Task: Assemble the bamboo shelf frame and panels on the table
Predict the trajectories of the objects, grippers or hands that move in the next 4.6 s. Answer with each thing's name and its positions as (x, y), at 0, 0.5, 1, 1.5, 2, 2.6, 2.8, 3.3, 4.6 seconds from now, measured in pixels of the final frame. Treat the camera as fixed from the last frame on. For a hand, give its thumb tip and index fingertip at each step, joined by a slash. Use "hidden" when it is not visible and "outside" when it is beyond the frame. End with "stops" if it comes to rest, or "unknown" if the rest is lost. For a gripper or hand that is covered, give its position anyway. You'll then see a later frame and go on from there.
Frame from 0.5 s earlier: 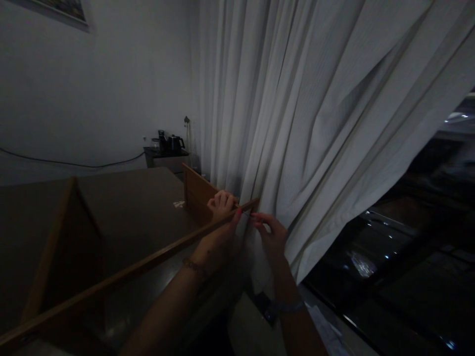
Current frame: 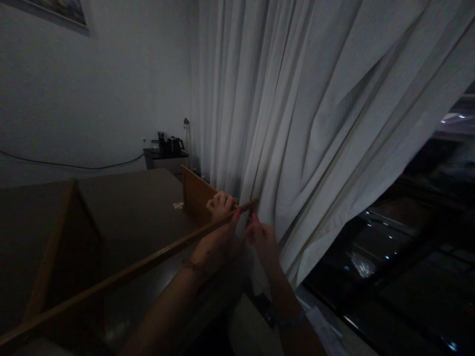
right hand: (255, 216)/(244, 238) (260, 227)/(245, 226) (253, 226)/(247, 226) (262, 215)/(261, 210) (253, 221)/(257, 227) (255, 217)/(250, 229) (254, 224)/(253, 220) (250, 227)/(249, 223) (253, 222)/(256, 219)

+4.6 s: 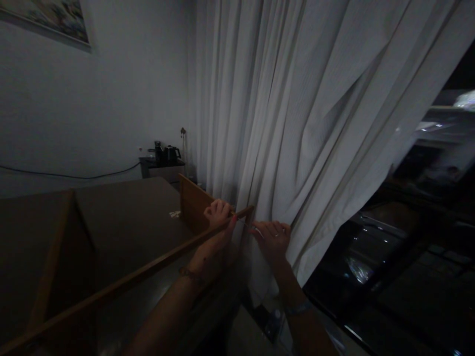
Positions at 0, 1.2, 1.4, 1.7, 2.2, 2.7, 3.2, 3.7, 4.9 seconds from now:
right hand: (249, 228)/(252, 225) (244, 240)/(244, 230) (247, 238)/(245, 230) (252, 224)/(247, 231) (256, 223)/(252, 217) (249, 228)/(256, 235) (250, 224)/(247, 234) (247, 239)/(243, 228) (255, 220)/(247, 221)

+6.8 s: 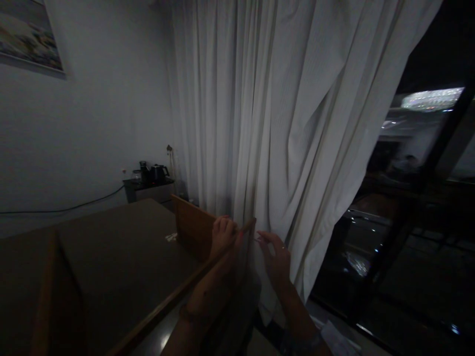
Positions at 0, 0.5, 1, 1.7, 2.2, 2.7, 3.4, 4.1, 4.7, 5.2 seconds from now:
small metal hex key: (257, 239) (253, 241) (253, 240) (249, 243) (253, 237) (255, 242) (254, 241) (250, 240) (247, 240) (246, 240)
right hand: (259, 241)/(257, 235) (257, 240)/(256, 258) (257, 238)/(255, 242) (255, 250)/(249, 245) (263, 229)/(254, 237) (257, 241)/(260, 241) (257, 240)/(260, 252) unknown

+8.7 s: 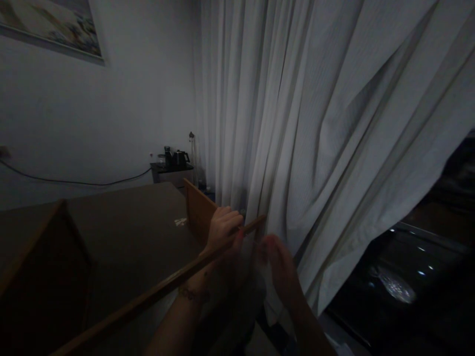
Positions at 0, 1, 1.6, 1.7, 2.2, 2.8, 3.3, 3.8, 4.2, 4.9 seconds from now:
small metal hex key: (257, 243) (254, 242) (250, 240) (249, 240) (249, 239) (261, 253) (270, 310) hidden hidden hidden
right hand: (268, 241)/(260, 252) (259, 246)/(254, 250) (255, 260)/(251, 243) (254, 262)/(251, 245) (252, 236)/(250, 253) (274, 239)/(269, 253) (273, 313)/(273, 321) unknown

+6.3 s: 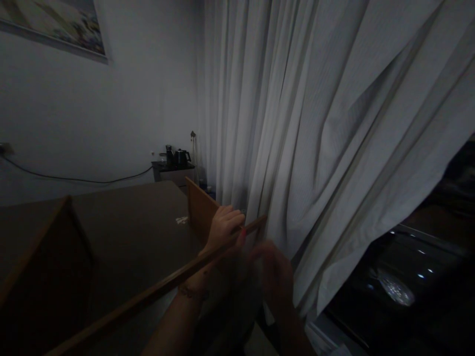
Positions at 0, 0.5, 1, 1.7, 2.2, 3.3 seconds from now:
small metal hex key: (250, 251) (249, 245) (249, 244) (253, 243) (260, 244) (250, 245)
right hand: (267, 252)/(250, 260) (265, 240)/(251, 251) (267, 244)/(248, 253) (263, 248)/(260, 247) (261, 246)/(264, 255) (268, 247)/(252, 248)

